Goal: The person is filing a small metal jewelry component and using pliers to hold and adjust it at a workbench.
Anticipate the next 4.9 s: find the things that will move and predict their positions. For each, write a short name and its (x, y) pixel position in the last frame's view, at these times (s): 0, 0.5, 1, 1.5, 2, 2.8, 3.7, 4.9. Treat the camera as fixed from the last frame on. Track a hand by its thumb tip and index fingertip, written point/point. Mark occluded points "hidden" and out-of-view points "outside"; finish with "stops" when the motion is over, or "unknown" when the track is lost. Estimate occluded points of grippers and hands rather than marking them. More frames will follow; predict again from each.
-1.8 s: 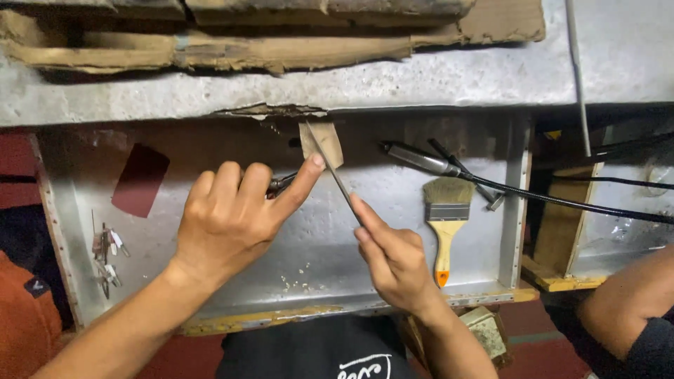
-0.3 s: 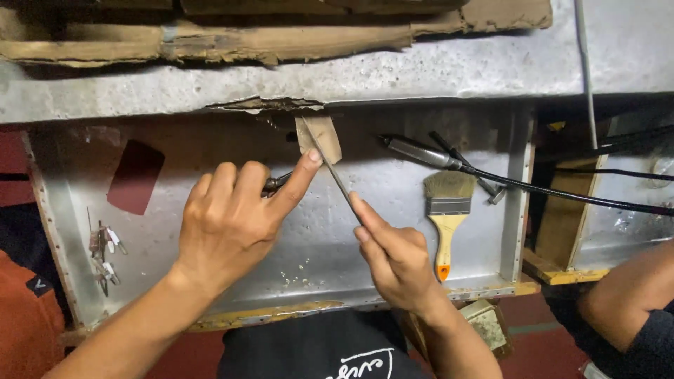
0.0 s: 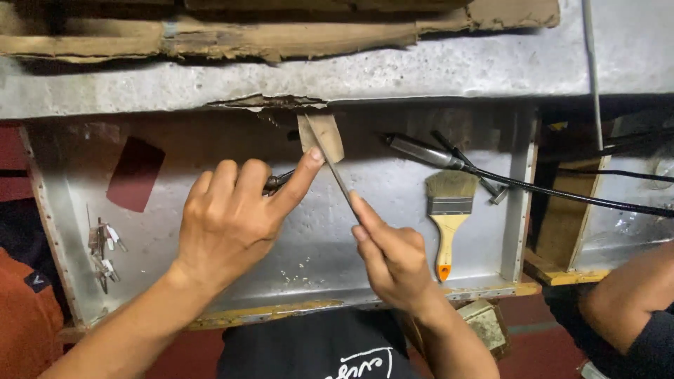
steel hand file: (338, 178) (348, 189) (355, 195) (354, 177) (357, 193) (351, 175) (352, 194) (377, 189)
red-handled pliers: (271, 185) (271, 185) (274, 187) (273, 186) (276, 187) (273, 188) (273, 183) (312, 282)
small metal jewelry piece: hidden hidden (324, 161) (325, 160) (325, 162) (327, 160) (324, 161) (363, 245)
left hand: (253, 176)/(318, 150) (255, 177)/(317, 151) (253, 179)/(319, 150) (245, 185)/(316, 149) (257, 183)/(318, 148) (247, 189)/(317, 151) (254, 173)/(318, 152) (325, 292)/(347, 241)
right hand: (363, 233)/(361, 200) (368, 232)/(368, 213) (387, 234)/(370, 226) (389, 209)/(368, 205) (391, 228)/(376, 224) (386, 202)/(368, 201) (373, 241)/(370, 211) (362, 253)/(360, 234)

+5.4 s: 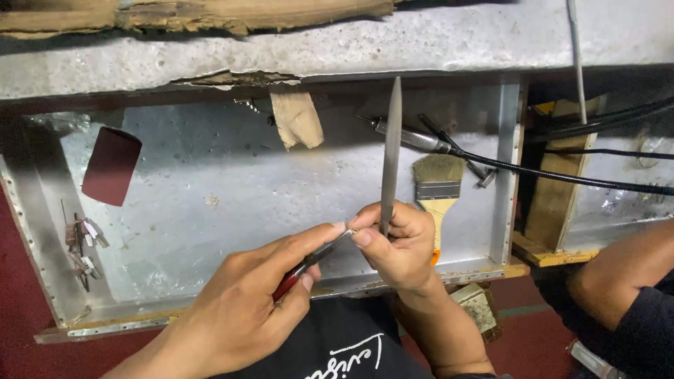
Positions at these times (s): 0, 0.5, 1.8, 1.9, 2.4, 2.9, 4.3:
steel hand file: (391, 163) (343, 172) (342, 179) (346, 187) (342, 176) (360, 179) (327, 167)
red-handled pliers: (298, 272) (249, 182) hidden hidden (251, 162) (284, 254) (254, 165)
small metal jewelry piece: (350, 232) (297, 143) (299, 138) (301, 138) (292, 131) (336, 222) hidden
left hand: (305, 280)/(337, 228) (266, 189)/(286, 140) (264, 180)/(292, 136) (265, 182)/(294, 138) (259, 174)/(284, 129) (282, 275)/(325, 219) (243, 159)/(299, 137)
right hand: (357, 234)/(354, 225) (358, 220)/(355, 184) (363, 222)/(358, 191) (365, 228)/(361, 198) (364, 212)/(357, 183) (341, 228)/(341, 213) (359, 211)/(351, 190)

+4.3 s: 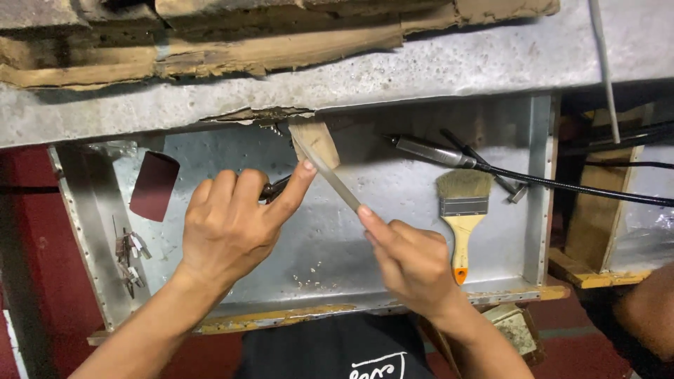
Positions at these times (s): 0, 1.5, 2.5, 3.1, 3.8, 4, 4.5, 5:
steel hand file: (340, 189) (356, 194) (353, 201) (351, 194) (362, 198) (368, 206) (361, 192) (362, 210)
left hand: (260, 185)/(311, 164) (249, 185)/(307, 161) (249, 189)/(308, 162) (250, 186)/(308, 160) (279, 217)/(297, 172) (277, 214)/(304, 166) (276, 210)/(301, 166) (281, 210)/(302, 166)
right hand: (373, 232)/(364, 213) (386, 240)/(382, 221) (377, 249)/(378, 224) (387, 239)/(381, 222) (390, 246)/(387, 217) (395, 256)/(390, 226) (383, 240)/(382, 212) (377, 256)/(378, 230)

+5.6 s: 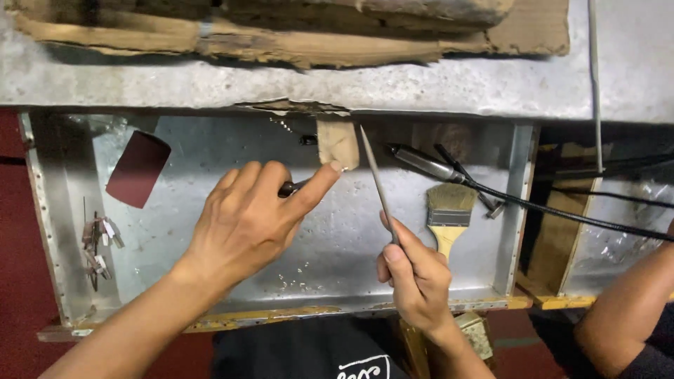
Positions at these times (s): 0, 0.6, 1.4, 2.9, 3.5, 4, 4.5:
steel hand file: (381, 193) (364, 199) (372, 216) (358, 195) (361, 198) (379, 208) (370, 207)
left hand: (283, 184)/(337, 166) (269, 173)/(336, 158) (264, 176)/(340, 155) (261, 189)/(329, 157) (262, 186)/(330, 156) (262, 184)/(331, 156) (293, 186)/(319, 151)
right hand: (392, 249)/(387, 214) (383, 245)/(388, 215) (394, 265)/(397, 233) (375, 254)/(381, 225) (380, 259)/(388, 230) (403, 265)/(406, 232) (391, 257)/(398, 226)

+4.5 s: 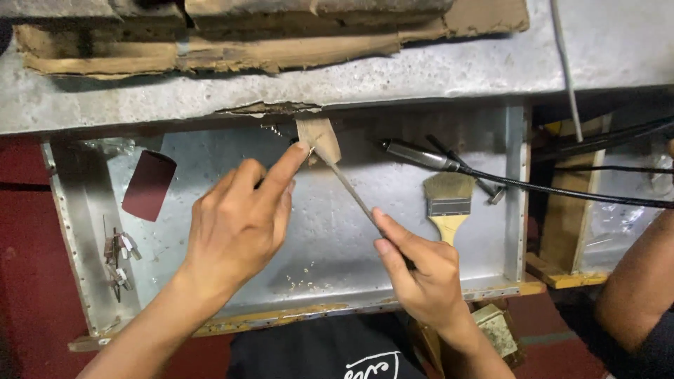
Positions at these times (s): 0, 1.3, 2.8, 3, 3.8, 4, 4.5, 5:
steel hand file: (356, 198) (358, 198) (378, 210) (380, 211) (378, 210) (376, 184) (358, 204) (355, 202)
red-handled pliers: hidden (278, 182) (334, 279) (335, 280) (335, 277) (326, 234) (282, 188) (289, 186)
small metal jewelry piece: hidden (315, 155) (374, 261) (374, 262) (375, 259) (359, 230) (325, 166) (331, 165)
left hand: (281, 184)/(299, 149) (286, 190)/(311, 152) (326, 298)/(360, 258) (327, 299)/(361, 260) (329, 296)/(361, 256) (317, 261)/(342, 211) (279, 186)/(317, 169) (280, 181)/(325, 167)
right hand: (380, 244)/(383, 213) (370, 242)/(373, 220) (374, 267)/(369, 253) (376, 265)/(369, 252) (378, 260)/(368, 249) (381, 240)/(388, 209) (381, 248)/(377, 217) (379, 244)/(377, 220)

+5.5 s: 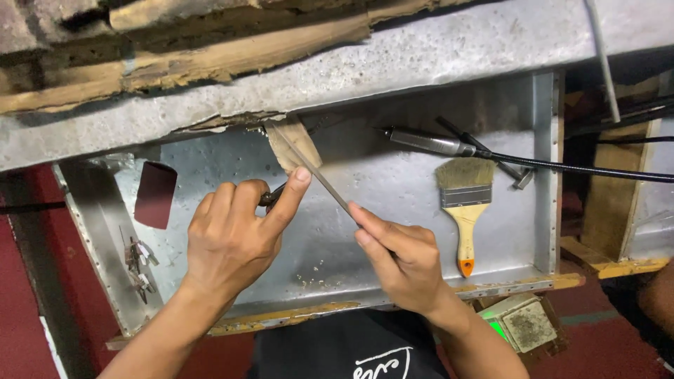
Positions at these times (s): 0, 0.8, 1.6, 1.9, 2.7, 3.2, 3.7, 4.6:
steel hand file: (327, 187) (351, 207) (333, 196) (326, 192) (343, 201) (320, 190) (354, 202) (370, 202)
red-handled pliers: (268, 199) (267, 198) (267, 203) (265, 203) (265, 202) (267, 194) (267, 193) (228, 228)
left hand: (256, 193)/(302, 176) (257, 191)/(300, 174) (245, 203)/(301, 173) (246, 203)/(297, 170) (245, 199)/(299, 170) (259, 189)/(295, 174) (269, 187)/(300, 167) (232, 235)/(222, 220)
right hand: (361, 234)/(357, 207) (380, 246)/(376, 221) (360, 242)/(356, 216) (358, 243)/(352, 216) (375, 252)/(372, 226) (362, 240)/(355, 213) (386, 241)/(378, 222) (386, 240)/(389, 218)

